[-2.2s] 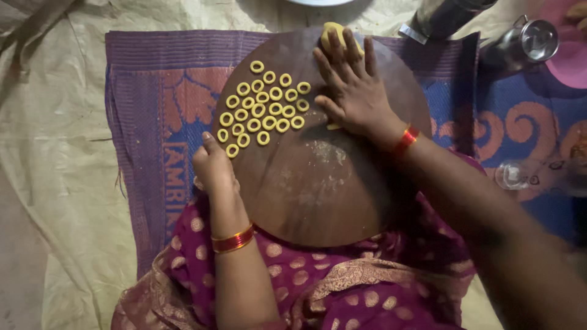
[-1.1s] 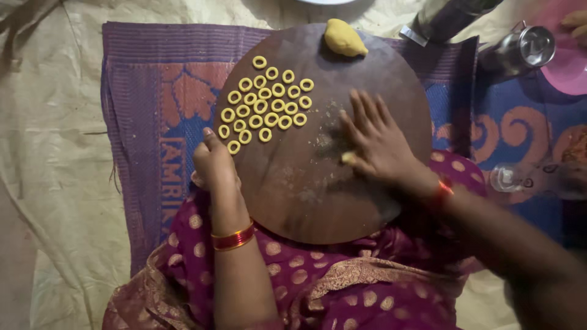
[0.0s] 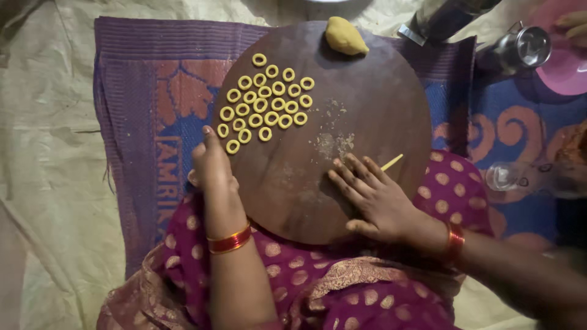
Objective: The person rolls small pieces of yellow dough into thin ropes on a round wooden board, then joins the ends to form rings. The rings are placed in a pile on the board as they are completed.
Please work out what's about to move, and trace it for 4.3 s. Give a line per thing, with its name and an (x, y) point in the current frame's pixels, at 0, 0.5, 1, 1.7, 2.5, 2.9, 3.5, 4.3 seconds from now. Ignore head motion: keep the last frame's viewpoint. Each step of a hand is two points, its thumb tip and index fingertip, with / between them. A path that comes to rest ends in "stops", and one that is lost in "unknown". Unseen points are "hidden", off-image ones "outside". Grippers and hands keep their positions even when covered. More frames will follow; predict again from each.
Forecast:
thin yellow dough rope: (380, 171) (362, 147) (354, 144) (362, 157) (368, 169) (354, 152) (347, 165) (362, 175)
left hand: (205, 129)/(215, 140) (208, 126)/(224, 135) (209, 126)/(224, 134) (207, 127)/(228, 138) (210, 125)/(227, 135) stops
right hand: (342, 226)/(334, 167) (302, 184)/(287, 138) (283, 180)/(266, 139) (323, 191)/(308, 153) (326, 213)/(313, 167) (291, 182)/(276, 140) (317, 166)/(311, 123) (351, 192)/(333, 185)

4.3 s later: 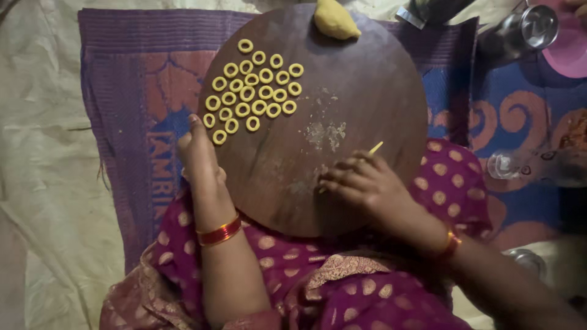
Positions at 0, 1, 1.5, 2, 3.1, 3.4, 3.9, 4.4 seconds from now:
thin yellow dough rope: (352, 168) (339, 186) (337, 171) (324, 141) (340, 163) (344, 169) (334, 145) (355, 161)
left hand: (191, 115)/(213, 122) (193, 115)/(217, 122) (192, 116)/(212, 119) (194, 116)/(217, 128) (192, 118)/(216, 135) (191, 121)/(214, 137) (193, 120)/(216, 136) (193, 117)/(215, 132)
right hand: (341, 185)/(322, 178) (352, 186)/(351, 175) (377, 155)/(377, 145) (313, 122)/(312, 73) (338, 183)/(326, 131) (365, 184)/(358, 134) (328, 140)/(320, 90) (324, 185)/(313, 141)

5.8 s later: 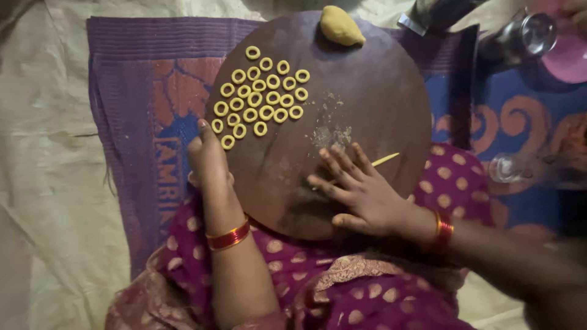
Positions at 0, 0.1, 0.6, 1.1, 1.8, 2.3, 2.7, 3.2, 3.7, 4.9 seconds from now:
thin yellow dough rope: (360, 171) (357, 170) (352, 157) (341, 139) (339, 152) (346, 174) (329, 137) (349, 171) (344, 154) (352, 160)
right hand: (329, 220)/(311, 171) (318, 217)/(301, 172) (292, 194)/(278, 144) (264, 152)/(255, 102) (301, 155)/(292, 113) (340, 198)/(333, 150) (314, 109)/(314, 66) (352, 178)/(346, 136) (339, 152)/(332, 104) (313, 186)/(302, 139)

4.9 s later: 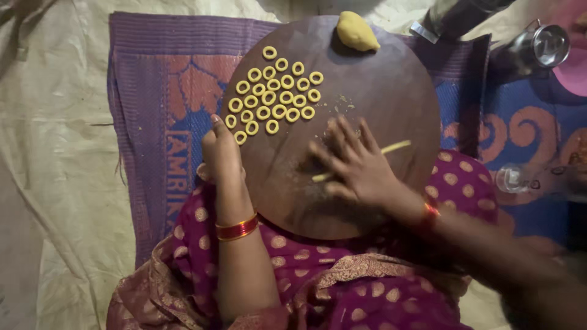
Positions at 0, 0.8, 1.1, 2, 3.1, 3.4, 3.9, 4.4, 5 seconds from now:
thin yellow dough rope: (361, 161) (362, 157) (354, 146) (365, 170) (352, 142) (358, 164) (348, 142) (362, 174) (356, 146)
right hand: (321, 185)/(313, 139) (302, 190)/(290, 145) (285, 163)/(277, 115) (316, 222)/(298, 182) (307, 134)/(301, 92) (325, 185)/(317, 138) (338, 118)/(338, 77) (363, 187)/(357, 144) (351, 136)/(349, 90)

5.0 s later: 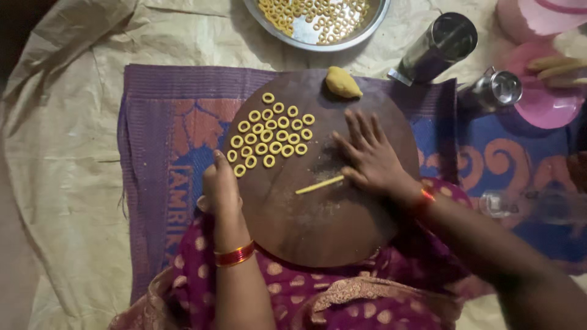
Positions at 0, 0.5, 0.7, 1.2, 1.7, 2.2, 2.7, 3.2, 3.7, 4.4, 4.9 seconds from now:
thin yellow dough rope: (343, 178) (348, 179) (340, 157) (353, 195) (349, 187) (338, 168) (351, 200) (347, 189) (343, 181) (352, 198) (353, 193)
right hand: (338, 169)/(334, 129) (316, 194)/(313, 152) (303, 149)/(303, 108) (321, 232)/(311, 188) (292, 215)/(282, 171) (266, 177)/(261, 134) (310, 244)/(303, 196) (300, 214)/(292, 172) (322, 163)/(324, 123) (357, 190)/(357, 151) (364, 190)/(362, 148)

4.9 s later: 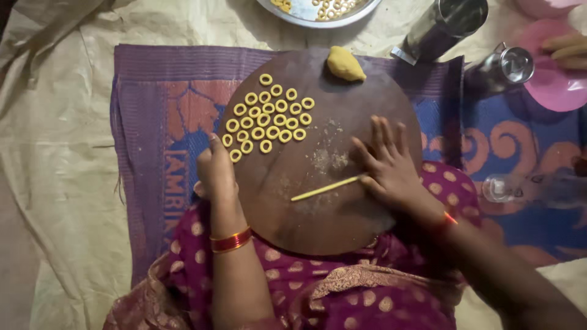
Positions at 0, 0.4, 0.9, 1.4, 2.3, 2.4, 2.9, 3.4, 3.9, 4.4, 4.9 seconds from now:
left hand: (211, 134)/(225, 147) (211, 134)/(229, 149) (211, 133)/(228, 148) (212, 134)/(231, 153) (208, 131)/(226, 135) (212, 132)/(228, 137) (213, 136)/(223, 139) (211, 140)/(218, 147) (214, 135)/(222, 142) (245, 143)/(226, 145) (309, 193)/(302, 182)
right hand: (360, 177)/(358, 134) (279, 214)/(266, 171) (282, 238)/(270, 184) (277, 236)/(261, 184) (407, 126)/(434, 101) (442, 116)/(444, 113) (421, 127)/(405, 128) (418, 125)/(406, 125) (448, 118)/(405, 119) (447, 117)/(403, 115) (441, 116)/(405, 116)

